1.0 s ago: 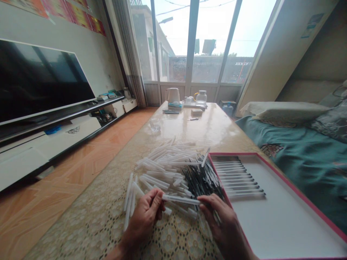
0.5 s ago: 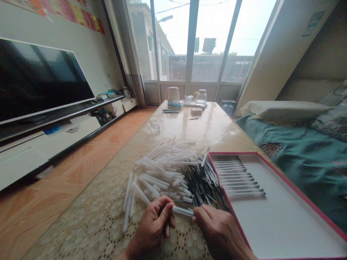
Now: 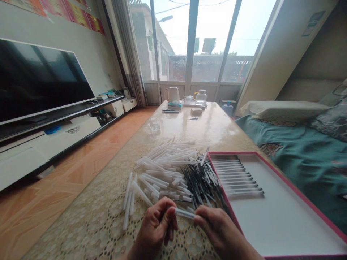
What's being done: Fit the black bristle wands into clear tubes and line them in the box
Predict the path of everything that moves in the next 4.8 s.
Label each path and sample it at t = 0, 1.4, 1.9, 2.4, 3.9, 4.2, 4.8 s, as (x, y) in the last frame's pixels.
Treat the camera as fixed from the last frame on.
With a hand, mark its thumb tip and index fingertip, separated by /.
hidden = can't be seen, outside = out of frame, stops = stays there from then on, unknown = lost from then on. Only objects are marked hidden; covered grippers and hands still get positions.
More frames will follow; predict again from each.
clear pen tube with black end: (185, 214) (251, 203) stops
clear pen tube: hidden hidden (153, 196) (149, 194) (161, 197) (162, 197) (178, 211)
thin black wand: hidden hidden (205, 184) (204, 181) (187, 201) (187, 201) (186, 212)
left hand: (176, 208)/(176, 216) (164, 192)/(164, 193) (161, 197)/(164, 194) (144, 203)/(155, 201) (158, 197)/(164, 197) (159, 199)/(166, 198) (175, 215)/(183, 215)
right hand: (194, 218)/(199, 232) (220, 192)/(213, 193) (213, 198)/(209, 203) (218, 195)/(216, 199) (209, 208)/(203, 208) (209, 209)/(203, 209) (187, 225)/(186, 210)

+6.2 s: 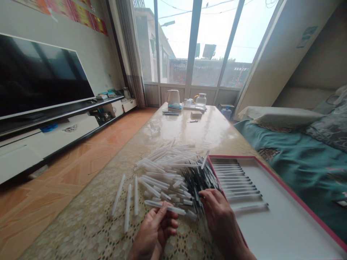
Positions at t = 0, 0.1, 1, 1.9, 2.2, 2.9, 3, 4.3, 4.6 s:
clear pen tube: (165, 207) (165, 207) (167, 208) (170, 209) (170, 209) (170, 209) (170, 209) (172, 211) (176, 207)
small black end plug: (200, 194) (196, 199) (190, 212) hidden hidden hidden hidden hidden hidden
left hand: (171, 204)/(169, 208) (170, 205)/(169, 209) (175, 206)/(174, 207) (176, 207)/(177, 212) (177, 207)/(177, 210) (177, 206)/(177, 210) (177, 206)/(177, 209) (180, 212)/(181, 214) (179, 210)/(179, 211)
right hand: (207, 202)/(198, 199) (202, 204)/(197, 201) (190, 217)/(189, 218) (194, 213)/(194, 232) (193, 214)/(193, 231) (193, 214)/(194, 227) (193, 216)/(193, 227) (193, 214)/(193, 230) (192, 218)/(190, 227)

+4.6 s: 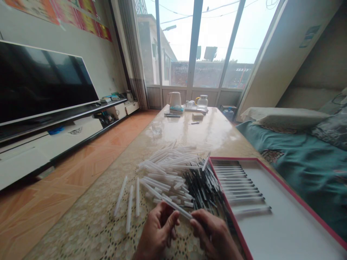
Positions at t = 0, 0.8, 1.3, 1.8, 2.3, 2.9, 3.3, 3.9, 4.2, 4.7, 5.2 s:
clear pen tube: (177, 208) (192, 195) (185, 201) (188, 214) (189, 222) (259, 213) (251, 214) (247, 213) (247, 210) stops
clear pen tube: hidden hidden hidden hidden hidden hidden hidden hidden (178, 210) (176, 209) (168, 210)
small clear cap: hidden (169, 194) (167, 200) (175, 214) hidden hidden hidden hidden hidden hidden hidden
left hand: (179, 211)/(180, 213) (166, 199)/(169, 195) (168, 197)/(170, 202) (178, 209)/(177, 217) (179, 219)/(180, 227) (169, 199)/(169, 192) (169, 197)/(169, 194) (166, 196)/(167, 193) (167, 197)/(166, 194) (177, 211)/(173, 222) (181, 211)/(184, 210)
right hand: (193, 220)/(190, 229) (207, 211)/(201, 204) (206, 213)/(199, 206) (197, 223)/(195, 225) (196, 229)/(197, 248) (265, 213)/(262, 215) (255, 214)/(250, 214) (249, 208)/(244, 210) (242, 206)/(234, 206) (195, 214)/(191, 218) (191, 217)/(186, 221)

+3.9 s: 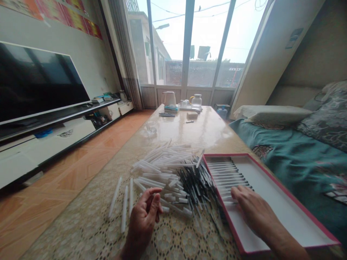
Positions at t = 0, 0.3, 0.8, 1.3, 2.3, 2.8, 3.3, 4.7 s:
clear pen tube: (232, 203) (239, 198) stops
clear pen tube: hidden (172, 206) (171, 206) (163, 208) (154, 199) (150, 197) (162, 206) (162, 204)
thin black wand: hidden hidden hidden hidden (200, 191) (181, 204) (179, 211) hidden
left hand: (161, 194)/(162, 192) (162, 195)/(161, 193) (172, 208)/(168, 219) (175, 208)/(179, 207) (161, 196)/(160, 201) (155, 194)/(155, 197) (168, 205)/(170, 206) (168, 203)/(170, 204)
right hand: (239, 200)/(235, 203) (233, 199)/(226, 200) (189, 210)/(185, 214) (185, 213)/(180, 217) (206, 198)/(201, 193) (199, 211)/(195, 212) (194, 215)/(188, 214) (185, 213)/(184, 213)

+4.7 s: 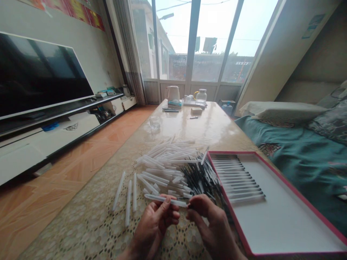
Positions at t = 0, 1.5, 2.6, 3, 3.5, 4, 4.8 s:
clear pen tube: (166, 200) (168, 202) (169, 202) (169, 203) (170, 204) (185, 192) (190, 189)
left hand: (172, 199)/(174, 201) (176, 201)/(178, 202) (177, 202)/(179, 203) (178, 204)/(180, 205) (180, 207)/(182, 208) (168, 198)/(168, 199) (155, 198)/(160, 203)
right hand: (190, 210)/(189, 210) (190, 209)/(190, 214) (191, 210)/(191, 217) (191, 209)/(191, 223) (189, 212)/(189, 227) (198, 205)/(192, 206) (200, 201)/(196, 203)

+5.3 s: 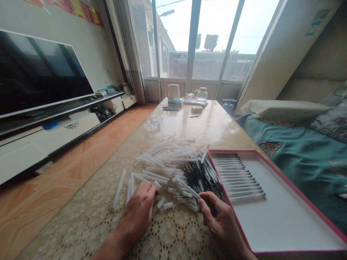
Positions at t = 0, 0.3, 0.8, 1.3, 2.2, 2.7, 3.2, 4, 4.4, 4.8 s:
clear pen tube: (189, 188) (188, 196) (184, 203) (184, 209) (223, 184) (246, 205) (253, 202) stops
small clear cap: (157, 196) (163, 193) (168, 200) (174, 206) hidden hidden hidden hidden hidden hidden
left hand: (154, 197)/(160, 200) (163, 190)/(166, 193) (171, 196)/(171, 201) (178, 203)/(177, 207) (171, 195)/(172, 189) (176, 198)/(173, 206) (175, 201)/(175, 206) (175, 204)/(177, 208) (176, 204)/(180, 203) (175, 203)/(178, 203)
right hand: (201, 199)/(197, 203) (204, 205)/(200, 206) (202, 213)/(198, 215) (194, 215)/(194, 221) (234, 192)/(228, 192) (257, 204)/(252, 203) (209, 193)/(197, 188) (193, 196)/(188, 196) (189, 200)/(187, 198) (193, 202)/(191, 203)

